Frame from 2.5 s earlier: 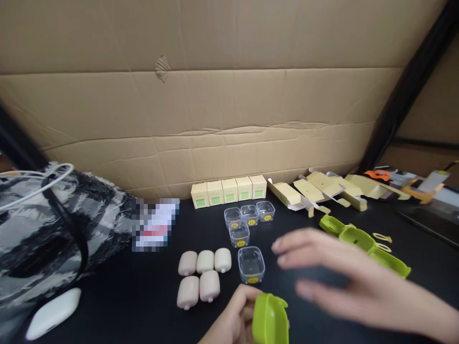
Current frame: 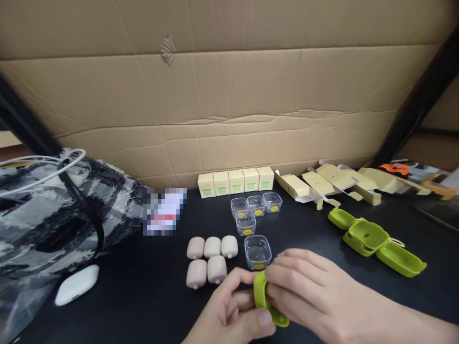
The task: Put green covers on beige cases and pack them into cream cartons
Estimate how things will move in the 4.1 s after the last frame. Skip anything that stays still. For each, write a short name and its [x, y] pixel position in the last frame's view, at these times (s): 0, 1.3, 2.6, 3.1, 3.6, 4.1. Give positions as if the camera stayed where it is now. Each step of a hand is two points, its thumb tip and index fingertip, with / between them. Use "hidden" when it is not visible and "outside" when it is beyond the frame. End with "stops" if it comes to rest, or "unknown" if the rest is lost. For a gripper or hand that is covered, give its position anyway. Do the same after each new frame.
green cover: [267, 298] [284, 332] [266, 304] [246, 302] [258, 315] [256, 332]
cream rounded case: [229, 247] [229, 247] [270, 223] [257, 293] [260, 304] [272, 329]
left hand: [275, 312]/[267, 289] [260, 340]/[290, 315] [257, 308]/[271, 276] [245, 287]/[263, 282] [245, 298]/[257, 297] [258, 316]/[252, 311]
right hand: [283, 299]/[264, 298] [291, 326]/[309, 310] [269, 247]/[255, 212] [267, 316]/[245, 280] outside/[240, 289] [260, 340]/[256, 328]

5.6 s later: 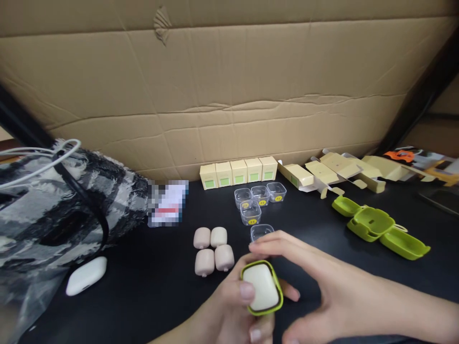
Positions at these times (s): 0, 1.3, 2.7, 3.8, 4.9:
green cover: [263, 288] [268, 249] [267, 233] hidden hidden
pale yellow loop: hidden [268, 239] [267, 228] hidden hidden
clear plastic cup with yellow sticker: [262, 232] [266, 265] [267, 245] hidden hidden
cream carton: [298, 175] [298, 175] [301, 161] [280, 230] [272, 231]
left hand: [257, 287]/[276, 263] [271, 279]/[255, 230] [278, 261]/[262, 206] [278, 312]/[271, 238] [275, 301]/[266, 243]
right hand: outside/[249, 257] [271, 270]/[260, 243] [297, 165]/[302, 158] [322, 297]/[283, 216] [305, 263]/[288, 261]

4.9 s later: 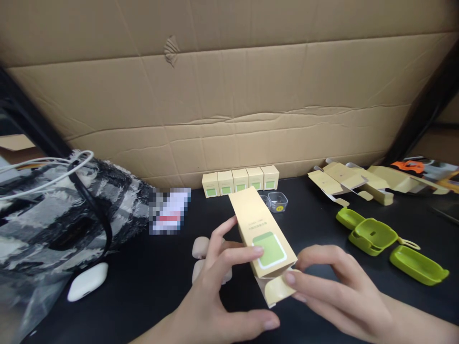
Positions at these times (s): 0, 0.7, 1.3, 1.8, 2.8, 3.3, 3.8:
green cover: hidden hidden hidden [270, 244] [282, 273] [276, 279] hidden
pale yellow loop: hidden hidden hidden [271, 239] [288, 271] [283, 280] hidden
clear plastic cup with yellow sticker: hidden hidden hidden [269, 257] [280, 291] hidden hidden
cream carton: [265, 245] [270, 250] [261, 279] [295, 310] [281, 296] [282, 288] [283, 281]
left hand: [270, 319]/[262, 257] [263, 307]/[271, 274] [261, 317]/[231, 248] outside/[261, 294] [272, 306]/[255, 266] [271, 307]/[256, 265] [272, 312]/[267, 264]
right hand: [304, 279]/[285, 277] [299, 284]/[286, 281] [303, 259]/[298, 250] [275, 257]/[275, 239] [296, 296]/[287, 278] [284, 274]/[288, 293] [322, 329]/[288, 261]

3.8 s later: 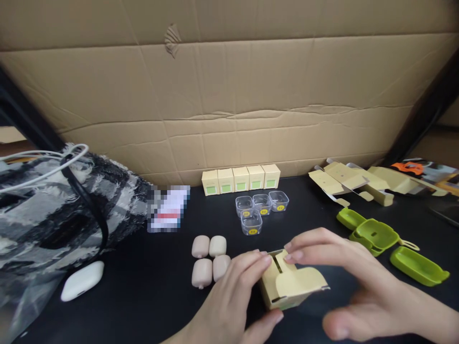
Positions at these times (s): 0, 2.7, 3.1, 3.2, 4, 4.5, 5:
cream carton: [287, 283] [285, 176] stops
green cover: [351, 220] [351, 220] [349, 217] [324, 220] [272, 299] [277, 300] [281, 299]
right hand: [331, 335]/[294, 263] [329, 200]/[328, 203] [339, 217]/[345, 224] [326, 224]/[327, 231] [383, 219]/[379, 225] [390, 210]/[377, 216] [323, 228]/[323, 232]

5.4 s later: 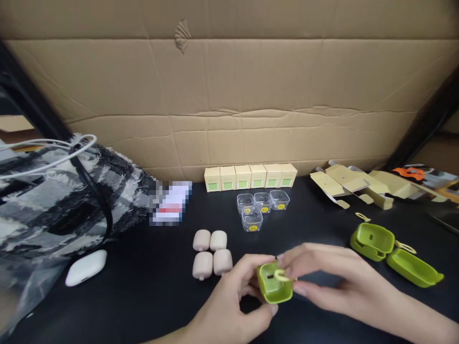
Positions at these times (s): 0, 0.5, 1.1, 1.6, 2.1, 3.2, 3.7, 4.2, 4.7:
green cover: [275, 283] [268, 279] [270, 281] [271, 285] [270, 289] [277, 289] [280, 289] [279, 283] [284, 300]
pale yellow loop: [283, 275] [269, 276] [274, 277] hidden hidden [275, 284] [279, 286] [278, 283] [284, 292]
left hand: [276, 310]/[278, 265] [274, 305]/[273, 262] [277, 310]/[276, 268] [278, 311]/[278, 270] [281, 322]/[277, 277] [283, 328]/[275, 268] [285, 333]/[276, 267] [283, 317]/[280, 265] outside/[286, 278]
right hand: [293, 287]/[287, 283] [292, 295]/[267, 283] [301, 303]/[270, 290] [293, 300]/[271, 292] [303, 311]/[274, 298] [281, 272]/[270, 267] [273, 288]/[280, 287] [282, 285]/[288, 293] [293, 289]/[304, 302]

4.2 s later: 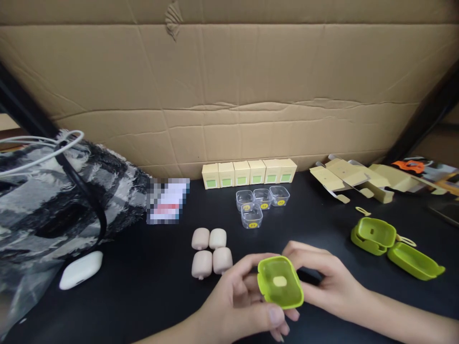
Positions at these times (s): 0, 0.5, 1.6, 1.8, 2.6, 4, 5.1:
green cover: [280, 282] [287, 299] outside outside [261, 266] [264, 285] [267, 274]
pale yellow loop: [280, 281] [286, 291] [301, 338] [301, 336] hidden hidden hidden
pinkish beige rounded case: [222, 260] [222, 260] [222, 260] [222, 258] [279, 268] [276, 279] [267, 274]
left hand: [286, 318]/[281, 262] outside/[288, 277] outside/[313, 324] outside/[312, 324] [258, 257]/[279, 266] [265, 268]/[276, 283] [277, 280]/[278, 274]
right hand: [284, 283]/[290, 291] [294, 286]/[307, 300] [217, 286]/[230, 257] [217, 280]/[223, 249] [278, 289]/[267, 254] [271, 295]/[259, 269] [285, 306]/[266, 255]

